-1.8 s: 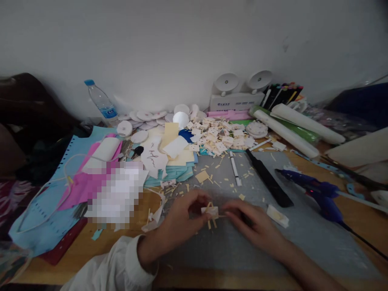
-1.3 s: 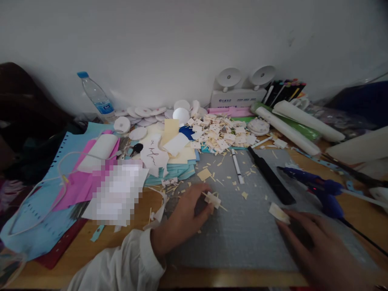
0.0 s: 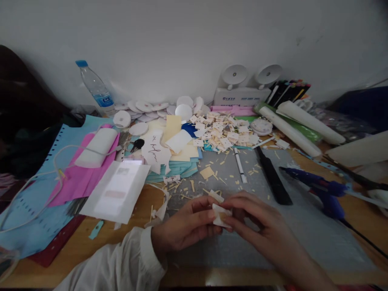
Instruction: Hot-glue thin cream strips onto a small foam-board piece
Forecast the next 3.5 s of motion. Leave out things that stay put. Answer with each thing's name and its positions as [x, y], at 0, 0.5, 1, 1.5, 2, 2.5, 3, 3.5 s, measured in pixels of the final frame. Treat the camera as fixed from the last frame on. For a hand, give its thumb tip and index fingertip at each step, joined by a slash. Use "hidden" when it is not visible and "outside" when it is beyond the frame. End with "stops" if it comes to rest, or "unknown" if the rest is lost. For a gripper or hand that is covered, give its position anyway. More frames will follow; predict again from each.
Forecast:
small foam-board piece with cream strips: [216, 197] [218, 197] [221, 200] [221, 200] [218, 192] [218, 188] stops
small white foam-board rectangle: [222, 216] [216, 207] [211, 197] [208, 192] [204, 189] [209, 193] stops
blue hot glue gun: [319, 187] [319, 187] [319, 187] [378, 144] [274, 178] [259, 187] stops
left hand: [216, 214]/[221, 209] [214, 208]/[215, 202] [210, 198]/[216, 188] [204, 195]/[209, 185] [199, 189]/[209, 183] [206, 194]/[213, 187] stops
right hand: [226, 216]/[221, 209] [261, 242]/[257, 243] unknown

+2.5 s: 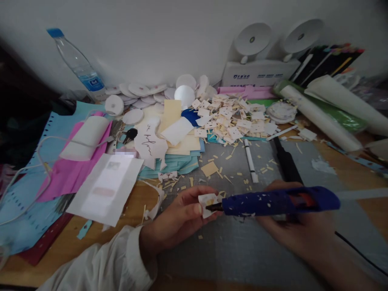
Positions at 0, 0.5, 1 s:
right hand: [255, 203]/[266, 196] [259, 200]/[268, 194] [266, 200]/[271, 204]

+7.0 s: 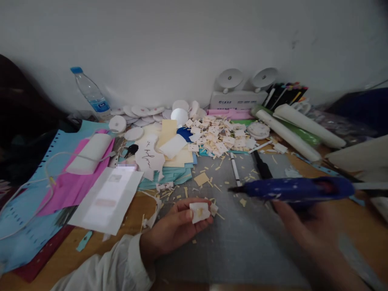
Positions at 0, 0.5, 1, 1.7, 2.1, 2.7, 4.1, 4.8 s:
small foam-board piece with cream strips: [213, 209] [216, 211] [216, 210] [208, 208] [208, 197] [214, 227] [215, 228] [210, 210]
small white foam-board rectangle: [199, 212] [199, 208] [199, 210] [190, 197] [189, 195] [207, 219] [208, 230] [213, 211]
blue hot glue gun: [298, 191] outside [359, 204] stops
left hand: [193, 213]/[204, 202] [193, 208]/[205, 202] [193, 209]/[205, 202] [184, 200]/[192, 189] [190, 203]/[194, 184] [207, 237]/[214, 206] [213, 248]/[222, 223] [214, 230]/[207, 203]
right hand: [274, 196]/[281, 195] [354, 215]/outside [352, 240]/[380, 254] [215, 213]/[211, 205] [214, 203]/[216, 196] [218, 223]/[209, 207] [218, 218]/[210, 207] [214, 215]/[215, 199]

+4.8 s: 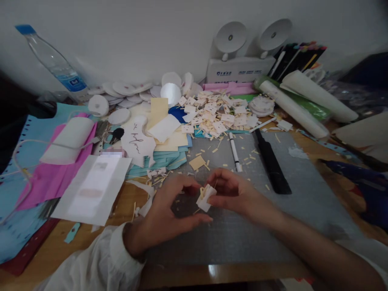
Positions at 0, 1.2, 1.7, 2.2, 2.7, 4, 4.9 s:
small foam-board piece with cream strips: [204, 196] [204, 198] [204, 211] [204, 215] [204, 212] [204, 181] [204, 181]
small white foam-board rectangle: [207, 198] [204, 194] [203, 207] [204, 212] [204, 208] [204, 180] [204, 180]
black utility knife: [273, 163] [273, 163] [273, 163] [273, 163] [273, 163] [280, 167] [268, 160]
left hand: [208, 218]/[201, 189] [203, 198]/[197, 199] [205, 208]/[200, 222] [205, 210]/[201, 222] [204, 208]/[199, 220] [273, 189]/[283, 188] [186, 254]/[194, 247]
right hand: [209, 202]/[211, 184] [204, 197]/[210, 195] [204, 209]/[212, 207] [208, 215]/[208, 223] [206, 212]/[210, 224] outside [278, 182]/[272, 182]

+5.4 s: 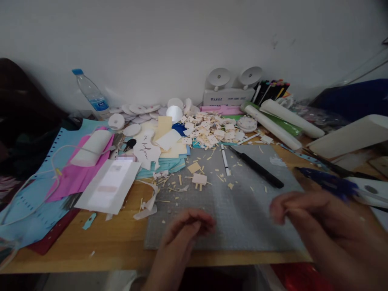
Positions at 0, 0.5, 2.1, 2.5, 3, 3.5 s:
black utility knife: [258, 168] [258, 168] [267, 166] [263, 171] [182, 191] [171, 198]
left hand: [201, 221]/[208, 220] [208, 206]/[235, 203] [88, 219]/[85, 214] [180, 204]/[182, 197] [195, 192]/[194, 188] [164, 187]/[173, 186]
right hand: [283, 208]/[282, 215] [223, 240]/[206, 225] [283, 180]/[282, 177] [283, 198]/[280, 182] [218, 218]/[211, 213] [254, 208]/[252, 210]

